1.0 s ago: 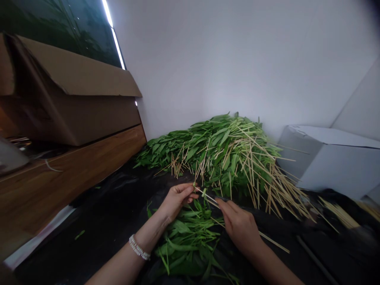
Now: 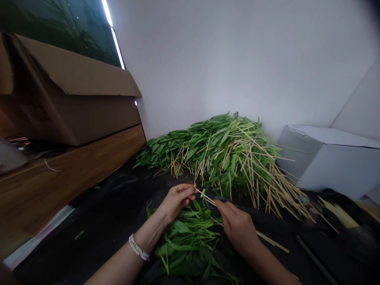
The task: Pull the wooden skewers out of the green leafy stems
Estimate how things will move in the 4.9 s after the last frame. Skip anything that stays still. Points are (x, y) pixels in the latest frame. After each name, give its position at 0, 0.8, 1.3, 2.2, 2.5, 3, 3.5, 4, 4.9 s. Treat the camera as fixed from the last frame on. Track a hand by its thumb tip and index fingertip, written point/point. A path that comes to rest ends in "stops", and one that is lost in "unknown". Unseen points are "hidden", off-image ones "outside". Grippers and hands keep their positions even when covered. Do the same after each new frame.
wooden skewer with leafy stems: (212, 202) (211, 203) (223, 193) (226, 193) (215, 201) (215, 201) (214, 202) (213, 202) (237, 184)
green leafy stem: (194, 194) (199, 200) hidden hidden hidden hidden hidden hidden hidden
left hand: (196, 189)/(195, 188) (202, 195)/(201, 196) (200, 190)/(201, 191) (193, 185)/(193, 185) (193, 185)/(195, 183) (194, 187)/(196, 186) (196, 189)/(198, 190) (198, 191)/(199, 191) (202, 198)/(203, 193)
right hand: (224, 210)/(213, 201) (221, 212)/(212, 204) (233, 202)/(225, 196) (233, 201)/(227, 196) (226, 207)/(216, 199) (225, 208)/(215, 199) (224, 209)/(214, 201) (223, 209)/(213, 201) (245, 195)/(239, 191)

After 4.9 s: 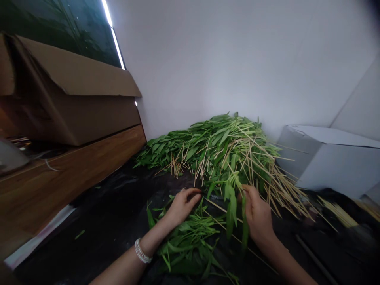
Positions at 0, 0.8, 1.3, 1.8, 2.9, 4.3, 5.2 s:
wooden skewer with leafy stems: (236, 184) (214, 200) (214, 200) (214, 201) (211, 204) (230, 188) (213, 201)
green leafy stem: hidden (194, 198) (194, 198) (193, 199) (203, 206) hidden hidden
left hand: (202, 198)/(203, 193) (195, 187)/(197, 185) (195, 188)/(196, 185) (195, 189)/(194, 187) (203, 198)/(202, 198) (195, 188)/(196, 184) (195, 187)/(195, 184)
right hand: (245, 194)/(238, 191) (226, 207)/(216, 200) (226, 208)/(216, 200) (225, 208)/(216, 200) (222, 210)/(212, 203) (239, 196)/(232, 195) (224, 207)/(216, 203)

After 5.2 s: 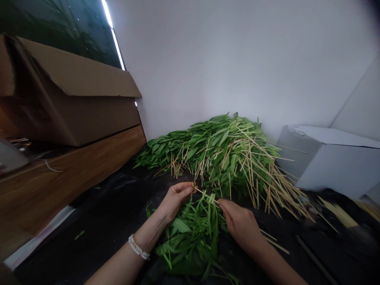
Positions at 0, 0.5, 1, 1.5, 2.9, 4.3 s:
wooden skewer with leafy stems: (213, 201) (213, 201) (212, 203) (212, 203) (235, 186) (215, 197)
left hand: (194, 188)/(195, 185) (194, 188)/(195, 185) (195, 190)/(195, 187) (196, 191)/(195, 189) (202, 207)/(202, 204) (194, 187)/(196, 183)
right hand: (224, 208)/(216, 204) (223, 208)/(215, 204) (223, 209)/(215, 204) (222, 210)/(214, 205) (245, 195)/(240, 192) (227, 205)/(221, 202)

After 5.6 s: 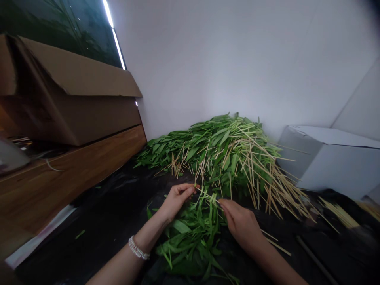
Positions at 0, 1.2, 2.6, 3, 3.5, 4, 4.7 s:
wooden skewer with leafy stems: (213, 201) (241, 182) (214, 200) (213, 200) (213, 200) stops
left hand: (196, 188)/(200, 187) (198, 191)/(202, 194) (194, 187)/(197, 186) (195, 188)/(198, 186) (195, 187)/(199, 187) (197, 189)/(200, 191) (200, 192)/(200, 198)
right hand: (225, 208)/(217, 203) (251, 193)/(245, 191) (225, 206)/(218, 205) (224, 207)/(217, 205) (223, 207)/(217, 205) (224, 209)/(216, 206) (223, 209)/(216, 209)

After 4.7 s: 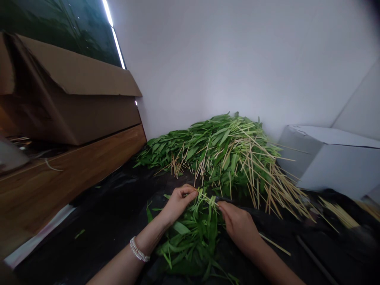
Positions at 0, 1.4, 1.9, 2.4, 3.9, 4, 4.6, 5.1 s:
wooden skewer with leafy stems: (211, 203) (209, 204) (210, 203) (244, 178) (211, 202) stops
left hand: (199, 192)/(200, 198) (202, 195)/(202, 194) (201, 194)/(204, 197) (211, 216)/(208, 214) (195, 188)/(195, 185) stops
right hand: (223, 209)/(215, 209) (221, 209)/(213, 211) (222, 208)/(216, 211) (255, 190)/(250, 190) (221, 207)/(218, 214) stops

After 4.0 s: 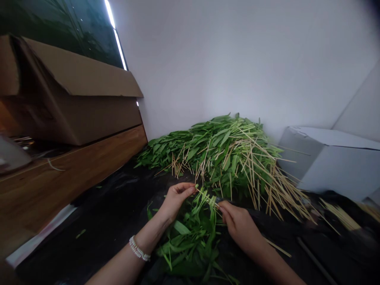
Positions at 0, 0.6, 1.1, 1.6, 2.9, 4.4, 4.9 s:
wooden skewer with leafy stems: (212, 203) (212, 203) (212, 204) (211, 204) (208, 203) (203, 167) (201, 148)
green leafy stem: (196, 192) (195, 192) (195, 192) (196, 193) (201, 199) hidden hidden
left hand: (196, 189)/(195, 186) (195, 187)/(195, 185) (195, 188)/(196, 187) (197, 190)/(198, 190) (203, 201)/(205, 190) (203, 213)/(204, 211) (201, 211)/(205, 209)
right hand: (222, 208)/(218, 215) (222, 208)/(218, 214) (222, 209)/(217, 215) (221, 210)/(217, 217) (218, 209)/(215, 216) (250, 192)/(242, 186) (269, 181)/(253, 168)

